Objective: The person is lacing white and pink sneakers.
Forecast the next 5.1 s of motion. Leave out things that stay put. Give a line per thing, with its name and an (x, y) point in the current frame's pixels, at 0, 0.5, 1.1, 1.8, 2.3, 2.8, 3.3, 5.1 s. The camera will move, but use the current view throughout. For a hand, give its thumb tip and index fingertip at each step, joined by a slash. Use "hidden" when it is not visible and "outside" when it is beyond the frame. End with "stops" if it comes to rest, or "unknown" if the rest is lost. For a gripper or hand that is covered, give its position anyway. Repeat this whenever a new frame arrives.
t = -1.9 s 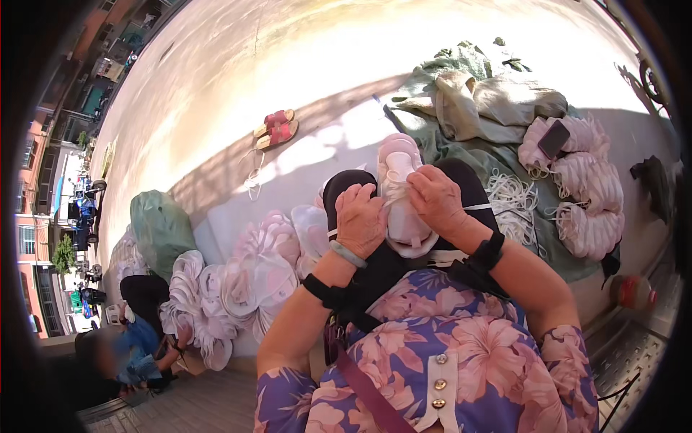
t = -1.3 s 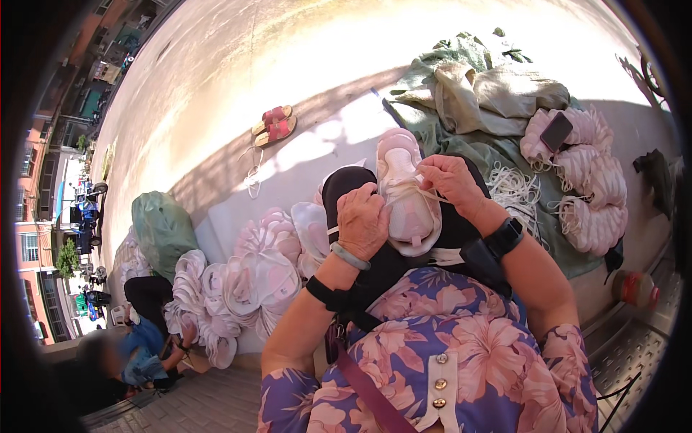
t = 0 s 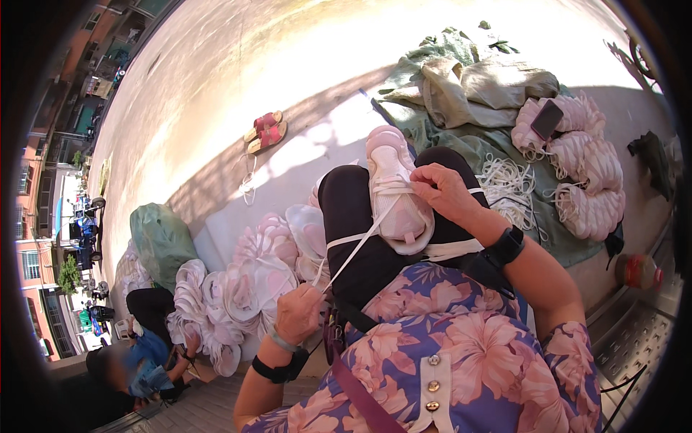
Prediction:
white shoelace: (394, 192) (395, 190) (400, 188) (401, 183) (402, 183) (402, 183) (399, 184) (399, 178)
left hand: (321, 299)/(320, 299) (259, 254)/(260, 255) (224, 262)/(229, 270) (371, 180)/(375, 189) (372, 191)/(369, 192) (370, 195)/(369, 192) (369, 189)/(368, 188) (386, 204)/(382, 187)
right hand: (414, 185)/(412, 183) (487, 199)/(489, 194) (574, 181)/(572, 191) (433, 170)/(431, 174) (429, 181)/(428, 180) (427, 186)/(426, 182) (419, 199)/(425, 178) (434, 192)/(433, 177)

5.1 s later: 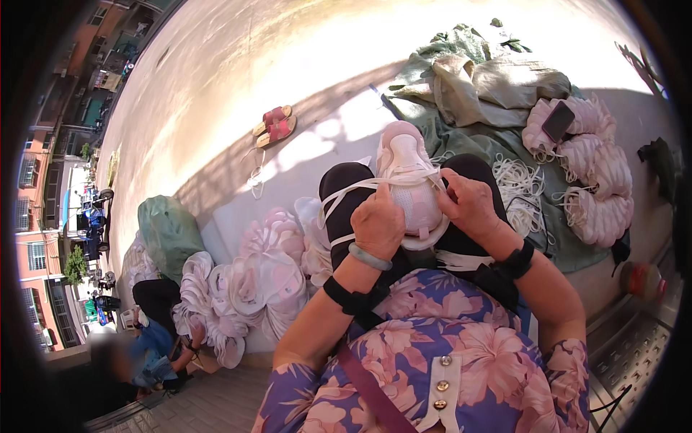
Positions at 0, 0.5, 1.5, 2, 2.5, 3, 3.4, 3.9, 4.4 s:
white shoelace: (407, 178) (382, 181) (380, 181) (398, 182) (412, 181) (401, 192) (403, 183) (397, 179) (400, 175)
left hand: (392, 203)/(389, 186) (389, 201)/(384, 185) (384, 201)/(383, 187) (377, 201)/(377, 182) (388, 201)/(385, 185) (493, 230)/(490, 238) (395, 214)/(396, 215) (378, 200)/(375, 196) (395, 204)/(394, 197)
right hand: (441, 193)/(441, 177) (401, 200)/(401, 198) (394, 196)/(396, 193) (444, 196)/(451, 199) (557, 196)/(560, 199) (507, 225)/(508, 224) (448, 213)/(446, 205) (425, 203)/(425, 187) (422, 198)/(421, 188)

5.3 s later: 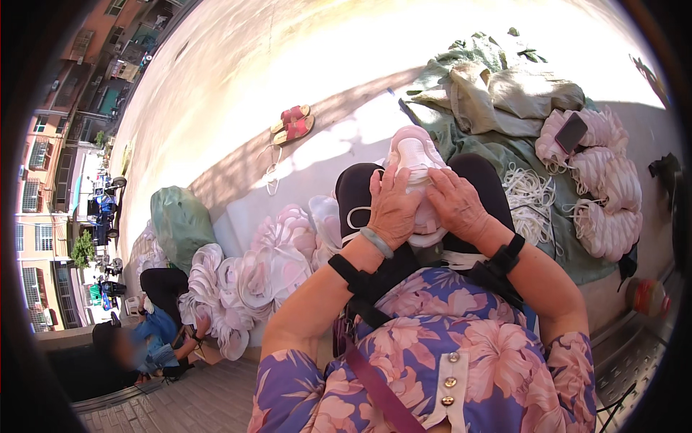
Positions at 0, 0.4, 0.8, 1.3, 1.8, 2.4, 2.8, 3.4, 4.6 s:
left hand: (416, 204)/(412, 198) (416, 204)/(416, 196) (415, 200)/(415, 190) (417, 197)/(417, 192) (415, 199)/(416, 191) (407, 206)/(407, 197) (405, 209)/(411, 193) (379, 178)/(378, 166) (387, 182)/(384, 183)
right hand: (436, 201)/(434, 192) (438, 201)/(436, 193) (440, 197)/(438, 191) (436, 193)/(432, 190) (437, 192)/(434, 183) (477, 186)/(469, 173) (492, 189)/(484, 185) (489, 192)/(481, 178) (490, 182)/(498, 189)

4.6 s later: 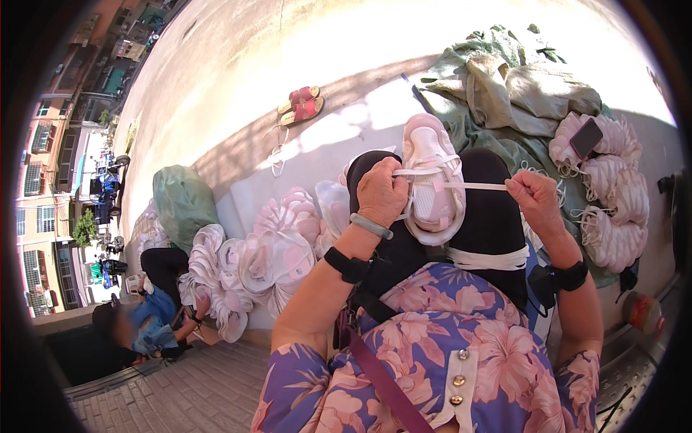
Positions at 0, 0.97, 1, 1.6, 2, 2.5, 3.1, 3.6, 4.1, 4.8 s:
left hand: (400, 173)/(397, 174) (418, 225)/(419, 209) (416, 224)/(418, 209) (417, 222)/(417, 208) (412, 224)/(414, 207) (417, 222)/(415, 203) (420, 227)/(418, 208) (414, 201)/(416, 191) (429, 185)/(427, 179) (428, 189)/(427, 188)
right hand: (507, 183)/(515, 191) (513, 199)/(518, 208) (510, 200)/(515, 209) (496, 205)/(502, 214) (483, 205)/(489, 213) (514, 171)/(519, 179) (533, 182)/(537, 191) (475, 196)/(483, 175) (447, 198)/(450, 180) (452, 195)/(451, 165)

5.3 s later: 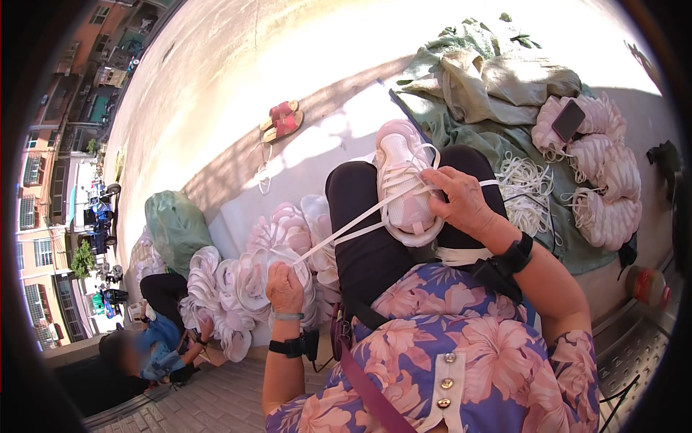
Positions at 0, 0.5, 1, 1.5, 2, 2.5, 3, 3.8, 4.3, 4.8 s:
white and pink sneaker: (408, 183) (411, 182) (414, 181) (415, 180) (383, 221) (383, 221) (383, 221) (403, 188) (407, 183) (400, 182)
white shoelace: (402, 186) (402, 185) (397, 189) (402, 194) (371, 234) (317, 242) (428, 185) (416, 178) (420, 172) (398, 186)
left hand: (290, 269)/(289, 271) (246, 262)/(251, 262) (212, 273)/(224, 272) (214, 305)/(222, 311) (223, 349)/(232, 338) (303, 255)/(304, 234) (354, 200)/(344, 198) (408, 205)/(410, 191) (414, 197)/(416, 185) (388, 199)/(386, 199)
right hand: (438, 196)/(427, 174) (429, 160)/(437, 157) (437, 150)/(436, 162) (436, 151)/(431, 161) (262, 337)/(264, 303) (327, 252)/(321, 244) (500, 107)/(501, 113) (436, 192)/(438, 188) (437, 173)/(439, 173) (421, 194)/(422, 191)

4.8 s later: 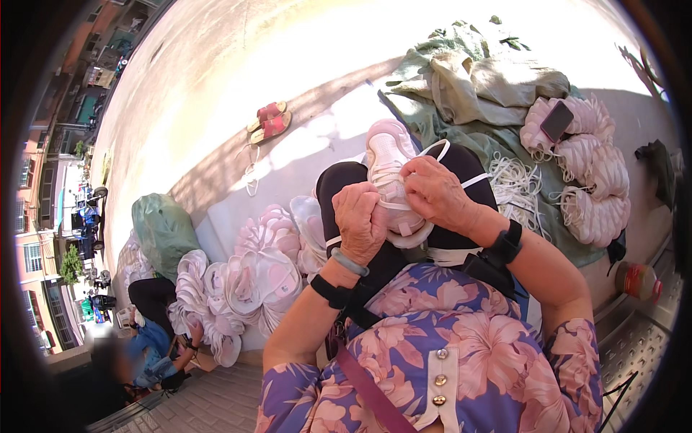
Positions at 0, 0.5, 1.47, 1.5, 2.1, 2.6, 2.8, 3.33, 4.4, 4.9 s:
white and pink sneaker: (395, 182) (396, 179) (394, 184) (393, 184) (391, 185) (392, 193) (391, 188) (359, 221) (379, 208) (385, 197)
white shoelace: (390, 186) (390, 185) (390, 178) (389, 179) (392, 176) (391, 179) (382, 191) (410, 184) (346, 205) (343, 200)
left hand: (380, 200)/(379, 199) (381, 202)/(379, 200) (386, 206)/(384, 196) (386, 204)/(384, 195) (392, 200)/(388, 190) (383, 193)/(378, 193) (304, 210)/(301, 211) (386, 198)/(379, 180) (400, 199)/(393, 191) (408, 185)/(403, 174)
right hand: (413, 195)/(414, 191) (414, 193)/(416, 190) (414, 191)/(409, 183) (414, 190)/(409, 183) (412, 189)/(412, 186) (416, 195)/(406, 181) (420, 197)/(405, 186) (484, 172)/(479, 176) (441, 179)/(440, 165) (445, 158)/(453, 161)

